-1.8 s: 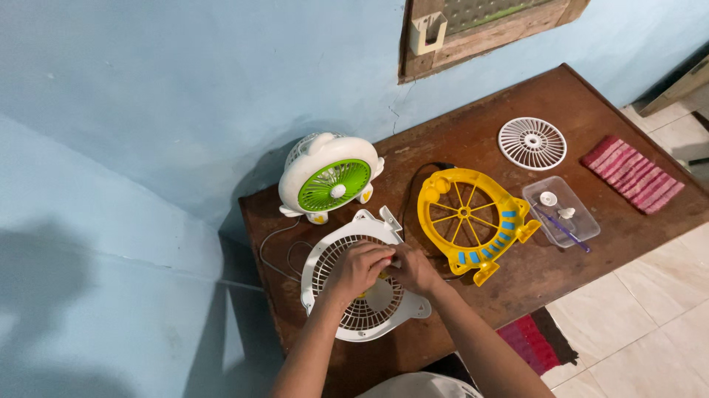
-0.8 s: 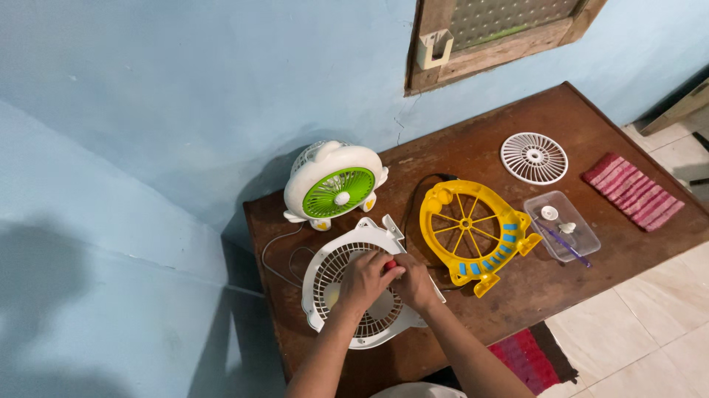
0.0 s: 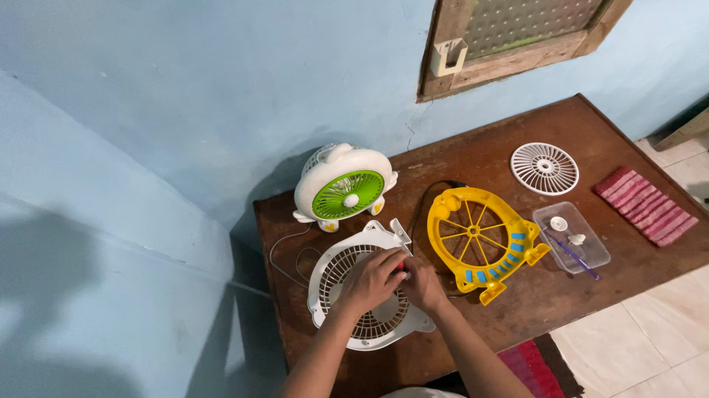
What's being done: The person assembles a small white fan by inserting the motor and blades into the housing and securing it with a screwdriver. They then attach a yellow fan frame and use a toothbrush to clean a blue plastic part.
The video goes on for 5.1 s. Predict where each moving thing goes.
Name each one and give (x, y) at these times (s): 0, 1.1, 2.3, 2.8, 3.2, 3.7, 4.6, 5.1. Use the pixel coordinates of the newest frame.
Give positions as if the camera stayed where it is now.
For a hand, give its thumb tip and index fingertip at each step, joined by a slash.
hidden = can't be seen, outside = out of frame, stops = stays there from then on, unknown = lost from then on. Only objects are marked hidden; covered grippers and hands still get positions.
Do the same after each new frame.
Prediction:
white fan housing with motor and blades: (363, 291) (363, 290) (362, 294) (360, 292) (363, 288) (363, 288) (385, 283) (380, 289)
red and black screwdriver: (399, 266) (390, 266) (392, 271) (402, 266) (416, 262) (477, 276) hidden hidden
left hand: (402, 273)/(403, 257) (397, 269)/(388, 261) (394, 271)/(396, 259) (402, 265)/(399, 256) (390, 269)/(388, 262) (410, 298)/(408, 291) (411, 347)/(412, 328) (409, 356)/(410, 341)
right hand: (399, 277)/(400, 262) (392, 279)/(392, 263) (394, 278)/(393, 255) (395, 272)/(397, 256) (408, 274)/(409, 256) (460, 281)/(466, 275) (438, 287)/(436, 276) (424, 294)/(421, 287)

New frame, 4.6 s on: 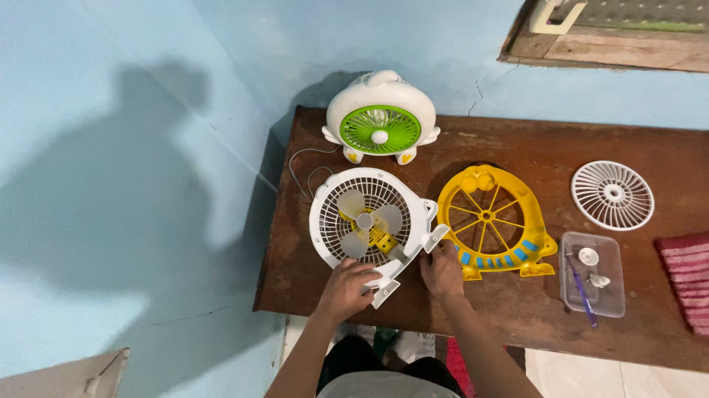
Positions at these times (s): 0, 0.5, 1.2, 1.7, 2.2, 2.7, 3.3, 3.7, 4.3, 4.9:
white fan housing with motor and blades: (369, 224) (363, 228) (348, 216) (342, 217) (344, 225) (347, 216) (342, 227) (339, 231) (336, 232) (343, 224)
left hand: (369, 292)/(378, 276) (365, 298)/(372, 287) (351, 256)/(359, 248) (351, 239)/(366, 239) (352, 240)/(367, 237) (319, 229)/(337, 231) (320, 251)/(321, 246) (322, 260)/(321, 257) (310, 246)/(302, 230) (323, 235)/(319, 211)
right hand: (424, 255)/(427, 245) (407, 255)/(408, 249) (393, 251)/(398, 245) (378, 264)/(374, 251) (369, 271)/(373, 264) (386, 261)/(381, 245) (366, 283)/(363, 273) (363, 266)/(371, 257) (350, 257)/(352, 241) (369, 286)/(373, 269)

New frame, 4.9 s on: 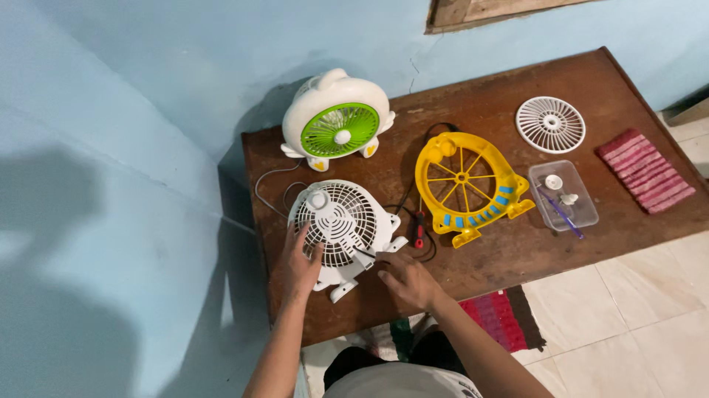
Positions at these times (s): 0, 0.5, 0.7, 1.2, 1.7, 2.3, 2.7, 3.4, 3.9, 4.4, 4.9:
red and black screwdriver: (420, 229) (434, 233) (440, 219) (457, 221) (476, 238) (476, 238) (476, 238) (476, 238) (439, 222) (505, 238) (524, 232)
yellow fan frame: (462, 178) (462, 178) (462, 178) (462, 178) (471, 162) (483, 157) (482, 161) (410, 173) (370, 176) (443, 178) (461, 184)
curved blue plastic part: (483, 216) (483, 216) (483, 216) (483, 216) (490, 202) (506, 196) (513, 199) (446, 201) (404, 215) (461, 218) (481, 225)
left hand: (321, 244)/(309, 222) (416, 245)/(411, 231) (419, 239)/(410, 218) (428, 239)/(412, 221) (439, 216)/(420, 204) (456, 203)/(445, 198) (457, 210)/(443, 204) (395, 234)/(381, 224) (354, 237)/(345, 224) (412, 220)/(405, 213) (431, 218)/(424, 211)
right hand: (385, 276)/(381, 259) (471, 245)/(468, 237) (492, 242)/(489, 229) (480, 212)/(474, 225) (483, 209)/(476, 214) (497, 202)/(490, 204) (502, 205)/(495, 208) (440, 236)/(435, 236) (418, 230)/(430, 230) (483, 252)/(479, 246) (475, 246)/(468, 234)

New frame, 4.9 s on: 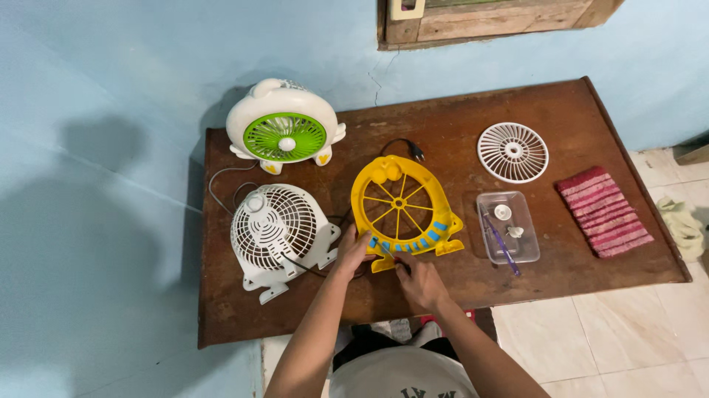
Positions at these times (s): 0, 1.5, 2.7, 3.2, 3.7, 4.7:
red and black screwdriver: (398, 260) (389, 258) (382, 258) (395, 260) (386, 247) (403, 257)
yellow fan frame: (399, 203) (402, 211) (403, 219) (406, 213) (408, 214) (405, 205)
curved blue plastic part: (411, 247) (413, 251) (420, 259) (413, 254) (418, 256) (398, 249)
right hand: (398, 266)/(397, 253) (390, 260)/(387, 256) (389, 266)/(386, 262) (401, 278)/(403, 276) (399, 278)/(402, 274) (408, 268)/(407, 263)

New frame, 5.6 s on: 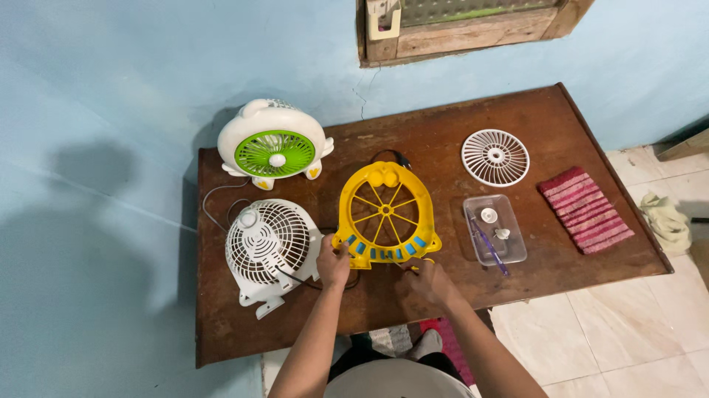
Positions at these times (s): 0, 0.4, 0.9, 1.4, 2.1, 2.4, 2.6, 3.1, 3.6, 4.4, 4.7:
red and black screwdriver: (409, 266) (412, 264) (398, 257) (415, 267) (460, 253) (447, 250) (457, 245) (495, 238) (498, 235) (503, 230) (503, 230)
yellow fan frame: (385, 210) (380, 209) (392, 212) (382, 216) (368, 197) (374, 192) (387, 189) (416, 189) (433, 180) (399, 144) (388, 141)
left hand: (346, 243)/(336, 236) (342, 245)/(332, 237) (350, 237)/(340, 229) (342, 243)/(330, 238) (337, 246)/(328, 240) (348, 246)/(335, 241) (362, 247)/(345, 240) (395, 247)/(377, 240) (404, 238)/(386, 229) (406, 184)/(405, 175) (390, 180)/(375, 165)
right hand: (408, 272)/(406, 265) (412, 271)/(412, 264) (410, 274)/(412, 266) (411, 270)/(408, 264) (462, 260)/(459, 251) (442, 259)/(452, 242) (450, 251)/(458, 236) (489, 242)/(492, 227) (486, 221)/(479, 211) (422, 209)/(418, 180) (407, 212)/(404, 172)

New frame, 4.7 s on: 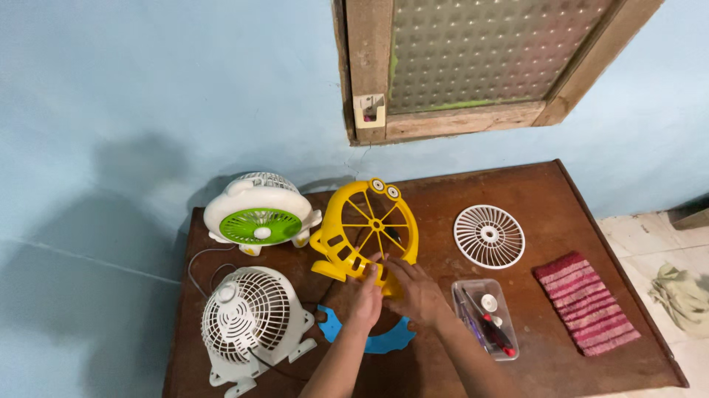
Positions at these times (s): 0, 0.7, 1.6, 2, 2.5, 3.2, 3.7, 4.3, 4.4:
yellow fan frame: (376, 226) (384, 245) stops
curved blue plastic part: (373, 343) (373, 343) (366, 341) (418, 313) (445, 349) (410, 327) (385, 324) (361, 319) (356, 319)
purple toothbrush: (472, 324) (472, 324) (472, 324) (479, 328) (495, 305) (483, 293) (428, 309) (392, 310) (389, 308)
left hand: (374, 266)/(362, 248) (349, 301)/(341, 290) (403, 346)/(402, 341) (418, 331)/(409, 328) (441, 332)/(435, 325) (412, 335)/(409, 323) (385, 326)/(387, 311) (359, 320)/(362, 307) (353, 321)/(355, 305)
right hand: (391, 302)/(388, 260) (418, 295)/(398, 272) (462, 345)/(460, 328) (482, 351)/(483, 324) (507, 335)/(499, 330) (494, 315)/(486, 334) (444, 331)/(443, 330) (410, 329)/(415, 339) (405, 324)/(413, 335)

